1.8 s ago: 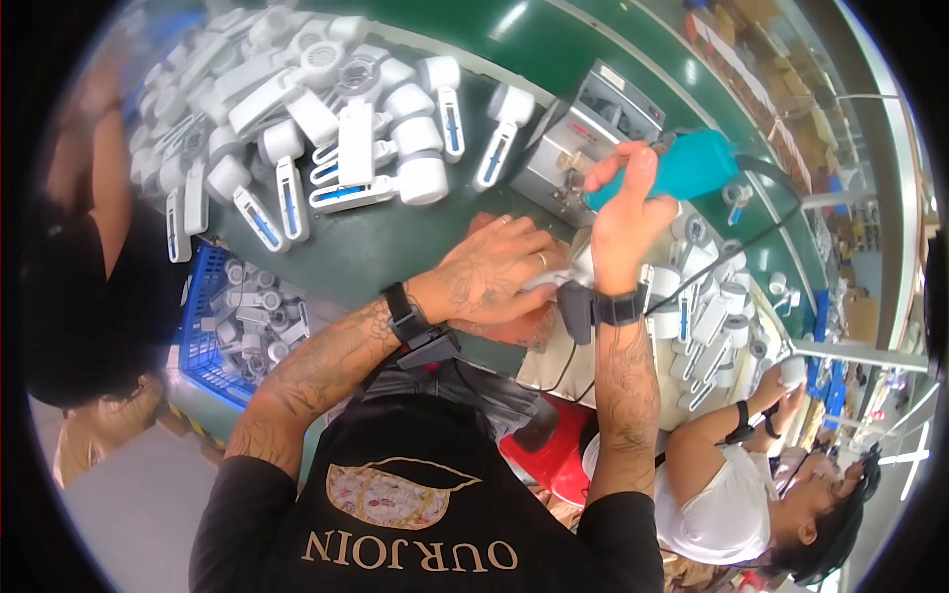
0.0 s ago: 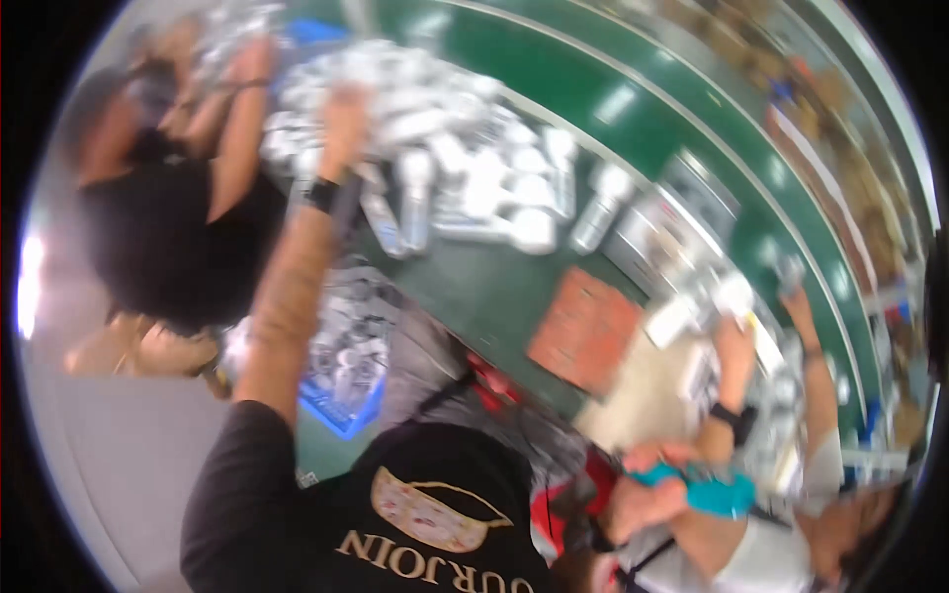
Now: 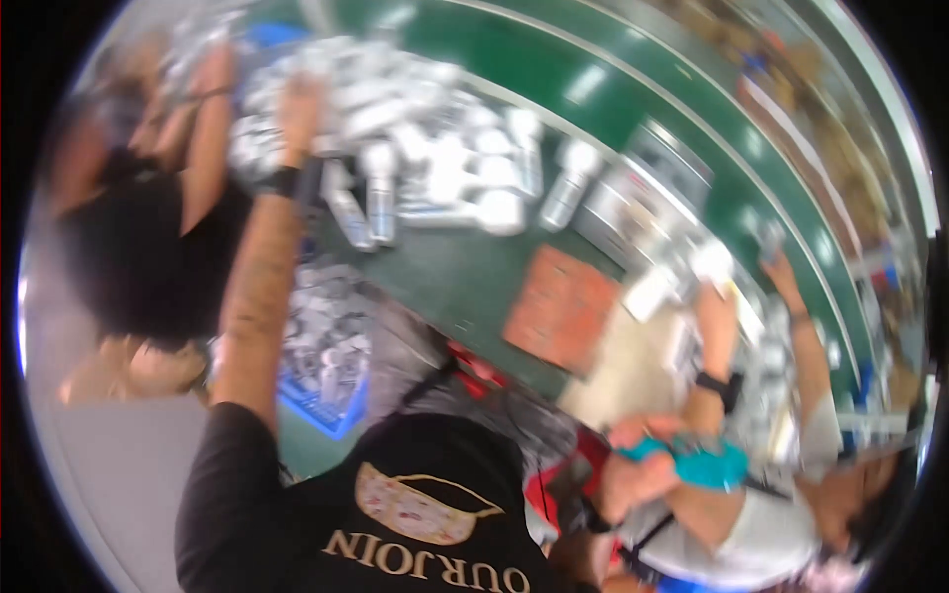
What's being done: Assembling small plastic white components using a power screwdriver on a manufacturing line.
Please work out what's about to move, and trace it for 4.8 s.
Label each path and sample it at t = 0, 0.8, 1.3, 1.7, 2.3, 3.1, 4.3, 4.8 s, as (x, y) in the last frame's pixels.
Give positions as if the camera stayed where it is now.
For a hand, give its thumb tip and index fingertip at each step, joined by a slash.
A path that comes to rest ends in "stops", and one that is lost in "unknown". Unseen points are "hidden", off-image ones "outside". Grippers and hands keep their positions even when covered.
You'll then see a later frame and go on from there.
teal power screwdriver: (690, 461) (665, 492) (679, 476) (697, 403) (716, 378) (708, 349) (714, 211) (721, 297)
white plastic handheld fan: hidden hidden (707, 304) (647, 349) (619, 351) (608, 356) (605, 326) (618, 333)
left hand: (316, 100)/(320, 77) (721, 344)/(714, 295) (710, 308)/(696, 287) (630, 350)/(633, 327) (595, 361)/(610, 337) (589, 359)/(597, 335) (601, 344)/(612, 309) (601, 340)/(616, 313)
right hand: (655, 449)/(647, 423) (635, 501)/(637, 452) (654, 479)/(653, 435) (675, 396)/(670, 371) (718, 377)/(692, 335) (701, 344)/(674, 305) (690, 192)/(674, 195) (703, 278)/(683, 268)

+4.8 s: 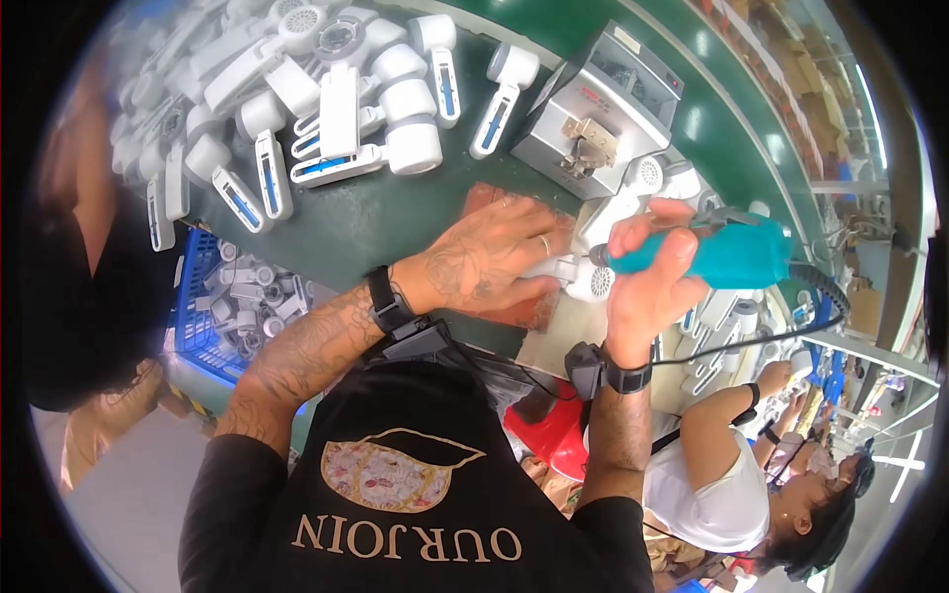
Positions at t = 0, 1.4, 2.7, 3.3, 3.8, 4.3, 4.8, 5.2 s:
teal power screwdriver: (709, 252) (723, 212) (698, 435) (646, 440) (641, 476) (666, 441) (663, 391) (691, 389)
white plastic handheld fan: (571, 274) (571, 274) (500, 254) hidden hidden hidden hidden hidden
white plastic handheld fan: hidden hidden hidden hidden hidden (692, 263) (574, 289) (568, 298)
left hand: (551, 284)/(566, 248) (540, 272)/(558, 236) (463, 274)/(468, 235) (231, 2)/outside (684, 270)/(660, 238) (672, 292)/(676, 261) (544, 289)/(567, 262) (542, 309)/(557, 278)
right hand: (689, 232)/(654, 203) (704, 175)/(664, 168) (712, 448)/(676, 395) (617, 456)/(603, 387) (606, 498)/(600, 429) (641, 453)/(635, 392) (633, 402)/(615, 340) (675, 401)/(648, 325)

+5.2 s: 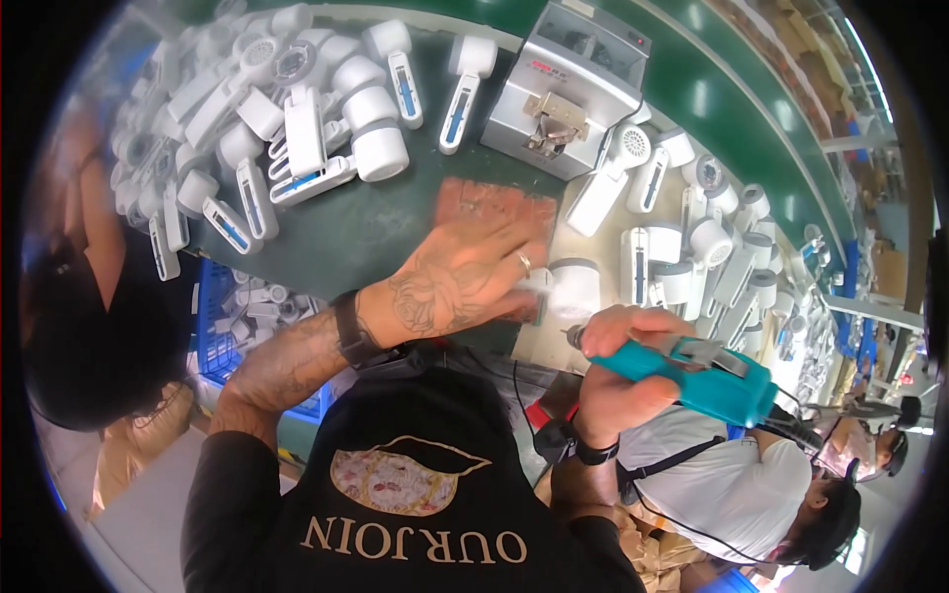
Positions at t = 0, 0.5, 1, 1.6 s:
teal power screwdriver: (690, 375) (722, 182) (647, 87) (679, 221)
white plastic handheld fan: (553, 285) (561, 255) (534, 248) (551, 255)
left hand: (527, 299)/(538, 264) (537, 262)/(543, 225) (535, 274)/(547, 225) (533, 270)/(542, 225)
right hand: (667, 391)/(638, 305) (729, 177)/(666, 122) (606, 68)/(581, 80) (650, 196)/(619, 179)

